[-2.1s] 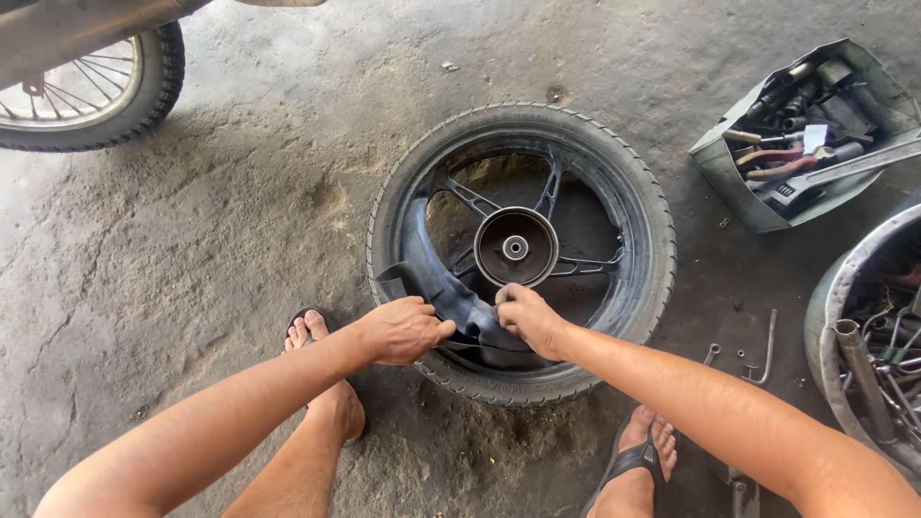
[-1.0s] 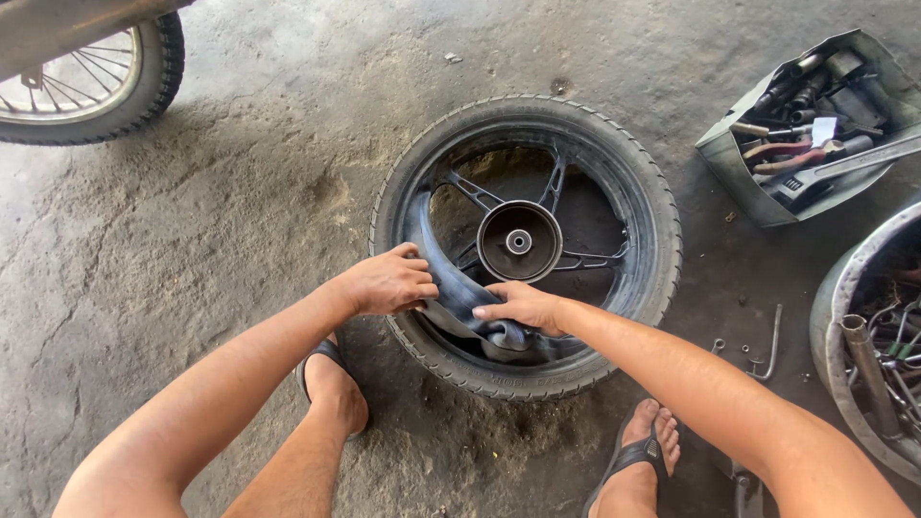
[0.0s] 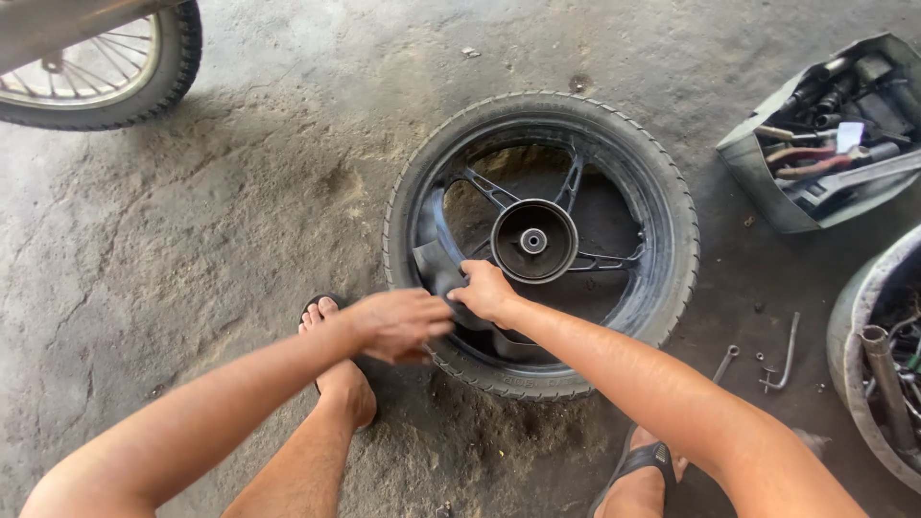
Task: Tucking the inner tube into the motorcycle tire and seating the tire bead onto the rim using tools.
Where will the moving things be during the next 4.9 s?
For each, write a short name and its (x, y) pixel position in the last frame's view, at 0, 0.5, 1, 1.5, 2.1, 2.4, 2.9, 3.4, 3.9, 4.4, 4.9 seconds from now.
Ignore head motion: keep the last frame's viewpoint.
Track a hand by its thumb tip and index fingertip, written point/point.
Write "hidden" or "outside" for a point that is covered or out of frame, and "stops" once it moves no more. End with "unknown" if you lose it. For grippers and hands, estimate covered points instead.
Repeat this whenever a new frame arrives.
rubber inner tube: (443, 273) (444, 276) (436, 274) (442, 272) (453, 274) (456, 276) (453, 280) (457, 276) (463, 280) (467, 288) (452, 268)
left hand: (431, 355)/(440, 329) (431, 358)/(449, 335) (435, 366)/(450, 343) (453, 367)/(457, 354) (450, 373)/(468, 346) (449, 374)/(468, 345) (449, 372)/(477, 343) (444, 387)/(475, 345) (465, 390)/(476, 354) (468, 385)/(479, 348) (475, 393)/(483, 354)
right hand: (445, 297)/(455, 273) (451, 292)/(456, 286) (443, 315)/(450, 310) (443, 319)/(444, 325) (459, 313)/(482, 334) (486, 362)/(492, 351) (484, 350)/(475, 354) (497, 364)/(491, 344) (497, 299)/(512, 307) (497, 313)/(495, 300) (460, 290)/(464, 277)

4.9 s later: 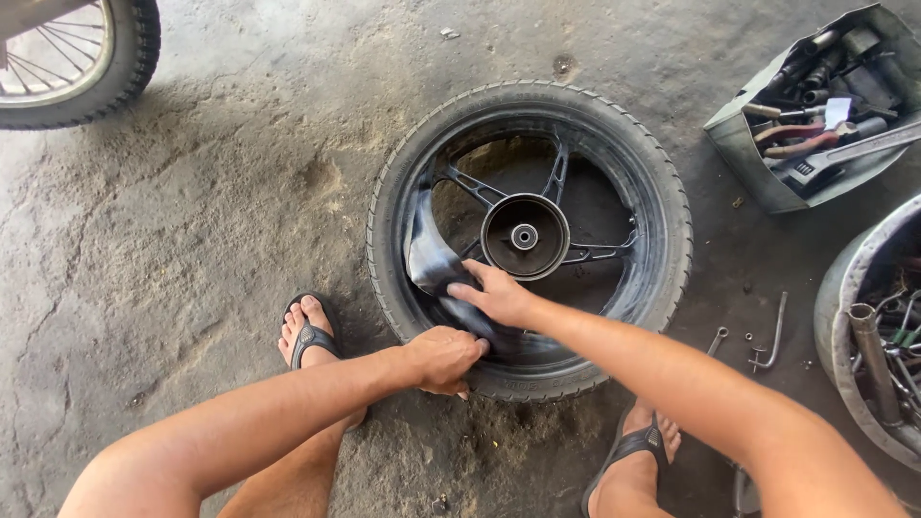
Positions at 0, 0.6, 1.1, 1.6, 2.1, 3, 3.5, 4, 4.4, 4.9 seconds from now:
rubber inner tube: (436, 268) (438, 269) (449, 274) (448, 276) (442, 262) (437, 266) (440, 288) stops
left hand: (461, 396)/(470, 355) (463, 389)/(472, 355) (466, 390)/(474, 359) (466, 387)/(487, 351) (471, 385)/(506, 338) (470, 388)/(506, 337) (468, 394)/(500, 350) (487, 403)/(504, 339) (523, 411)/(552, 344) (522, 400)/(548, 361)
right hand: (444, 291)/(448, 275) (461, 325)/(465, 306) (502, 346)/(496, 337) (504, 351)/(500, 343) (449, 271)/(444, 264) (473, 333)/(480, 322) (541, 355)/(542, 346) (620, 401)/(587, 330) (620, 385)/(594, 345) (616, 380)/(599, 350)

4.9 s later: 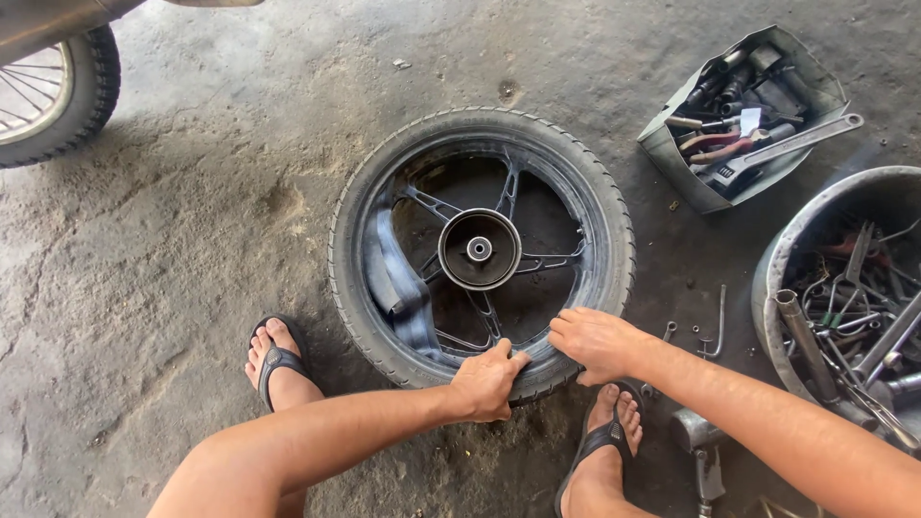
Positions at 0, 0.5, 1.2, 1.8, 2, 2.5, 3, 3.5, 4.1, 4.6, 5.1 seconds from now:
motorcycle wheel with tire: (479, 252) (479, 256) (483, 251) (491, 252) (491, 250) (490, 257) (492, 258) (494, 258) (506, 265) stops
rubber inner tube: (400, 285) (400, 285) (400, 285) (417, 290) (414, 287) (411, 285) (405, 290) (410, 287) (430, 300) stops
left hand: (501, 404)/(522, 364) (508, 406)/(516, 373) (397, 377)/(407, 339) (391, 379)/(417, 334) (388, 383)/(411, 345) (395, 384)/(410, 358) (399, 385)/(412, 358) (413, 389)/(432, 365) (369, 363)/(413, 326) (411, 404)/(422, 357) (409, 393)/(422, 364)
right hand: (588, 375)/(568, 347) (578, 399)/(552, 353) (516, 325)/(519, 322) (436, 326)/(449, 321) (442, 328)/(452, 315) (444, 324)/(434, 319) (421, 335)/(416, 337) (425, 343)/(412, 350) (405, 377)/(422, 360) (458, 324)/(470, 317) (440, 353)/(439, 344)

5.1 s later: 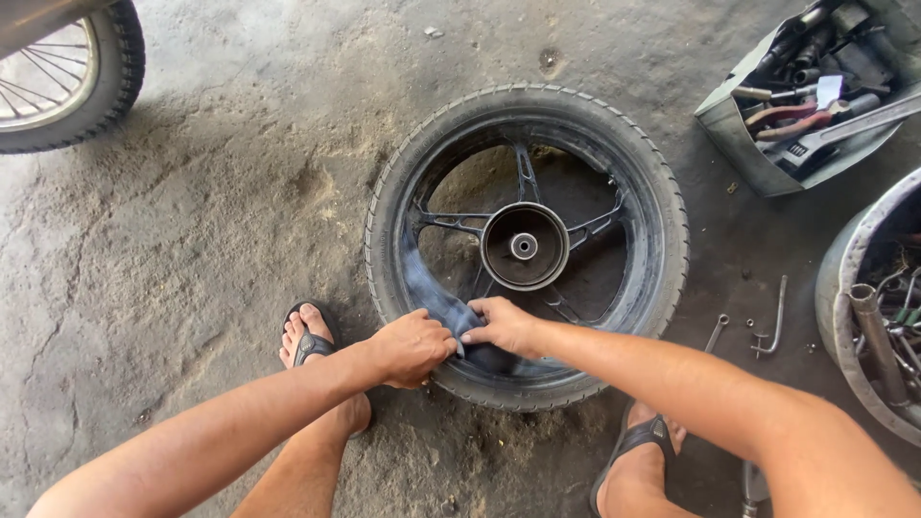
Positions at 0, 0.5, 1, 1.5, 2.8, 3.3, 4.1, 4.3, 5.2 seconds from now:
motorcycle wheel with tire: (525, 248) (524, 246) (522, 248) (525, 250) (513, 245) (516, 192) (515, 197) stops
left hand: (424, 380)/(439, 351) (434, 370)/(438, 351) (425, 384)/(444, 354) (393, 369)/(452, 319) (426, 386)/(486, 351) (451, 351)/(505, 303) (473, 362)/(496, 341) (483, 359)/(502, 339) (466, 366)/(499, 336)
right hand: (458, 341)/(457, 331) (451, 323)/(458, 315) (443, 334)/(436, 331) (444, 342)/(451, 342) (583, 401)/(562, 360) (606, 342)/(578, 299) (613, 353)/(579, 311) (552, 374)/(549, 328) (581, 363)/(562, 323)

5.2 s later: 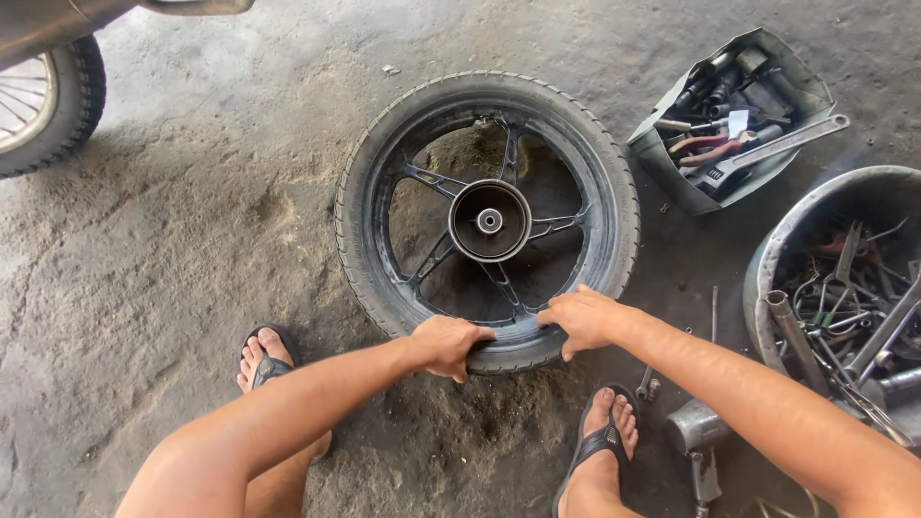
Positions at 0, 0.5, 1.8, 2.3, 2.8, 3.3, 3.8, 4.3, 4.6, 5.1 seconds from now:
motorcycle wheel with tire: (489, 222) (494, 220) (495, 232) (490, 221) (495, 224) (513, 235) (511, 236) (503, 239) (503, 233) (506, 231)
small metal valve nut: (688, 329) (688, 329) (688, 329) hidden hidden hidden hidden hidden (418, 280) (419, 285)
left hand: (460, 378)/(489, 348) (475, 386)/(493, 348) (444, 379)/(467, 342) (452, 368)/(475, 328) (416, 367)/(456, 324) (444, 370)/(449, 331) (521, 389)/(516, 357) (385, 326)/(406, 309) (384, 322)/(403, 306) (383, 319)/(402, 304)
right hand: (568, 363)/(547, 328) (515, 383)/(516, 347) (531, 381)/(521, 346) (665, 290)/(664, 281) (689, 321)/(696, 317) (697, 336)/(708, 333) (699, 331)/(703, 327) (485, 307)/(480, 302) (423, 279)/(423, 280) (421, 287)/(423, 285)

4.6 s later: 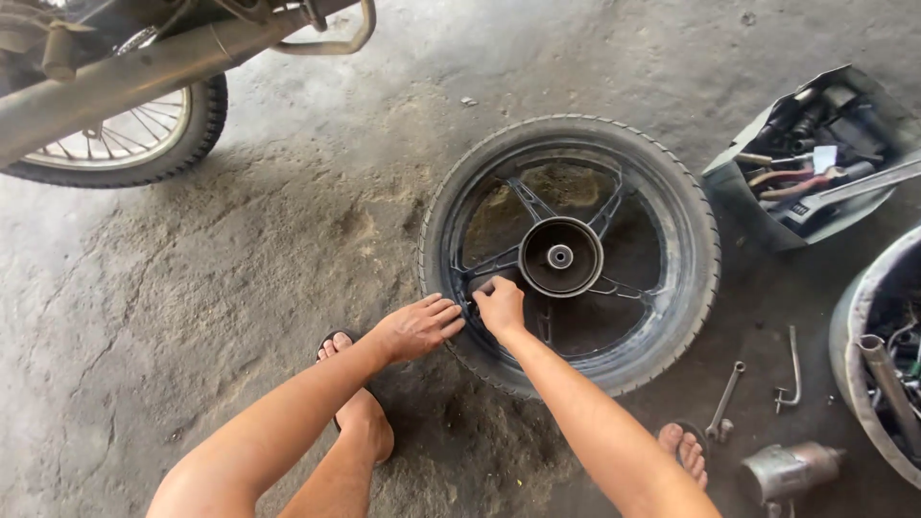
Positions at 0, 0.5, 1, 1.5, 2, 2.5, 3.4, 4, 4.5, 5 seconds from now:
motorcycle wheel with tire: (566, 256) (569, 254) (568, 253) (569, 255) (567, 253) (566, 251) (570, 251) (575, 259) (579, 227) (820, 262)
left hand: (442, 332)/(461, 319) (441, 329)/(460, 316) (440, 329)/(460, 315) (439, 341)/(459, 317) (438, 342)/(459, 316) (439, 340)/(460, 313) (469, 298)/(444, 295) (465, 295)/(451, 292) (483, 211)/(440, 192) (860, 201)/(785, 93)
right hand: (481, 294)/(481, 295) (478, 301)/(480, 299) (475, 303)/(475, 300) (472, 300)/(474, 292) (480, 283)/(481, 296) (478, 286)/(476, 293) (453, 323)/(463, 318) (447, 321)/(460, 321) (446, 238)/(440, 239) (487, 231)/(458, 210)

